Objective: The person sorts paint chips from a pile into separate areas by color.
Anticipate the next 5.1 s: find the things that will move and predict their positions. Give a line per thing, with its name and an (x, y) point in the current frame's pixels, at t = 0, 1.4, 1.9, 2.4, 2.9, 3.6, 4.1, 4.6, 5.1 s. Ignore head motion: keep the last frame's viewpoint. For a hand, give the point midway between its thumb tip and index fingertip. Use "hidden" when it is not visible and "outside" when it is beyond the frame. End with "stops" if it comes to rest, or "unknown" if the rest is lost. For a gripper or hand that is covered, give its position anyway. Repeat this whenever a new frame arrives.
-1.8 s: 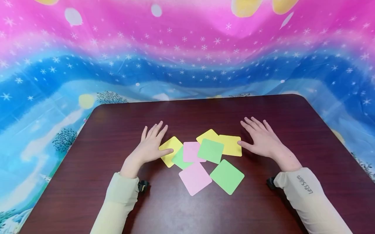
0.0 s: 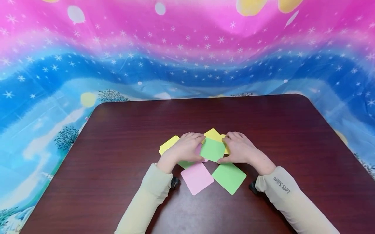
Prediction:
green paint chip: (213, 150) (213, 153) (212, 152) (208, 146) (203, 142) (196, 134) (193, 130) (189, 126) (188, 125)
left hand: (207, 148) (211, 153) (210, 151) (203, 146) (197, 142) (190, 135) (187, 132) (184, 129) (184, 128)
right hand: (223, 152) (222, 155) (221, 153) (219, 147) (213, 143) (207, 135) (204, 132) (200, 128) (198, 127)

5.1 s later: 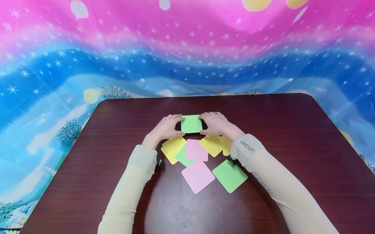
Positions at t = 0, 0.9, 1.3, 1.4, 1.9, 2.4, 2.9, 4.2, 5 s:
left hand: (187, 126) (185, 124) (185, 125) (185, 124) (185, 124) (185, 123) (187, 124) (205, 136) (213, 141)
right hand: (201, 125) (198, 124) (197, 124) (197, 124) (196, 124) (197, 124) (199, 124) (216, 135) (221, 147)

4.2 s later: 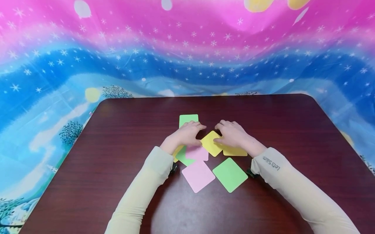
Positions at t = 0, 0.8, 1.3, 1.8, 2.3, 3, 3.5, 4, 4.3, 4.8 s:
yellow paint chip: (213, 143) (214, 144) (215, 143) (215, 143) (214, 143) (213, 142) (212, 137) (212, 133) (211, 130) (211, 125)
left hand: (206, 136) (213, 140) (215, 140) (215, 140) (213, 142) (212, 141) (211, 138) (209, 132) (209, 129) (208, 125)
right hand: (217, 135) (222, 147) (221, 147) (221, 148) (221, 147) (220, 145) (219, 139) (219, 134) (219, 131) (219, 125)

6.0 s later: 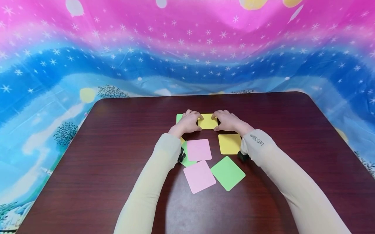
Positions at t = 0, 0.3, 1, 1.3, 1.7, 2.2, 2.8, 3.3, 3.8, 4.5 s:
yellow paint chip: (230, 144) (230, 144) (230, 144) (230, 144) (230, 144) (231, 146) (230, 145) (230, 145) (223, 138) (213, 127)
left hand: (205, 124) (205, 123) (206, 123) (211, 127) (219, 135) (225, 145) (224, 147) (224, 143) (218, 137) (209, 127)
right hand: (215, 124) (214, 123) (217, 123) (222, 124) (231, 131) (237, 142) (238, 145) (238, 144) (232, 138) (222, 127)

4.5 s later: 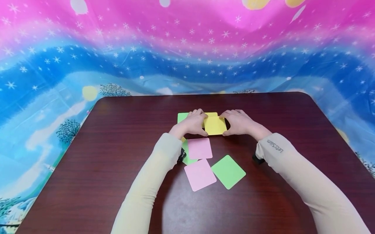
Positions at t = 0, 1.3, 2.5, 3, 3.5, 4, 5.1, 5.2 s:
yellow paint chip: (215, 125) (209, 118) (209, 120) stops
left hand: (210, 126) (205, 121) (205, 125) (203, 131) (201, 139) (198, 150) (200, 148) (201, 147)
right hand: (223, 126) (216, 122) (214, 126) (212, 135) (210, 144) (209, 148) stops

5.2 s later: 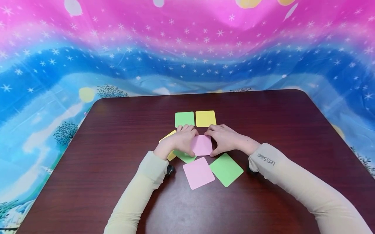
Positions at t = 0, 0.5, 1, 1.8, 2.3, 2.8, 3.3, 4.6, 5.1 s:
pink paint chip: (202, 145) (206, 142) (212, 137) (221, 130) (224, 128) (226, 124) (228, 120) stops
left hand: (198, 146) (203, 143) (207, 138) (215, 133) (218, 131) (220, 127) (224, 123) (224, 123) (223, 120)
right hand: (209, 145) (215, 142) (220, 137) (229, 130) (232, 128) (234, 124) (235, 121) stops

